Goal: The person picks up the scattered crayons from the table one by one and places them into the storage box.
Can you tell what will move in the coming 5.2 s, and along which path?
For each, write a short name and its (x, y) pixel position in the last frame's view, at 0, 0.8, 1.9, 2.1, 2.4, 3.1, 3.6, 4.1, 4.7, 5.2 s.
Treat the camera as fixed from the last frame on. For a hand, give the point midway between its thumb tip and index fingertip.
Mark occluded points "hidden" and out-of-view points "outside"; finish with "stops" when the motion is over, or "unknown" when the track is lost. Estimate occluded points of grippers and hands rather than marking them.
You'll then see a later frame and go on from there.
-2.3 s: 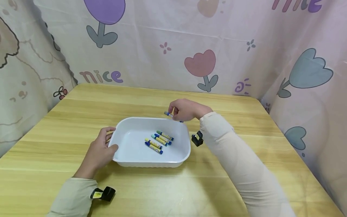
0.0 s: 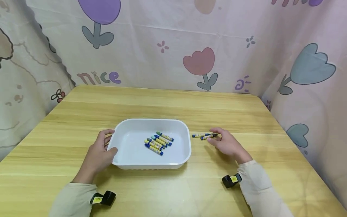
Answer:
gray crayon in yellow wrapper: (209, 137) (207, 140) (213, 129) (211, 128) (206, 128) (192, 128) (176, 136) (170, 150) stops
right hand: (206, 134) (207, 142) (211, 135) (208, 134) (204, 135) (190, 136) (182, 141) (190, 136) (214, 125) (208, 130)

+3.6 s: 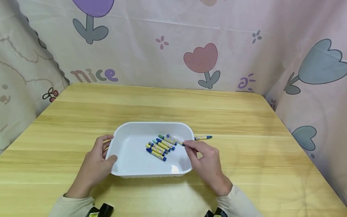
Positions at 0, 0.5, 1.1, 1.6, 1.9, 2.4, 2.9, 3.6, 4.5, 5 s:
gray crayon in yellow wrapper: (176, 140) (169, 155) stops
dark blue crayon in yellow wrapper: (203, 137) (203, 137) (203, 137) (203, 137) (202, 137) (203, 137) (211, 136) (208, 134) (218, 143) (217, 139)
right hand: (182, 146) (191, 141) (216, 128) (210, 133) (210, 134) (209, 135) (217, 131) (218, 129) (218, 128) (223, 128)

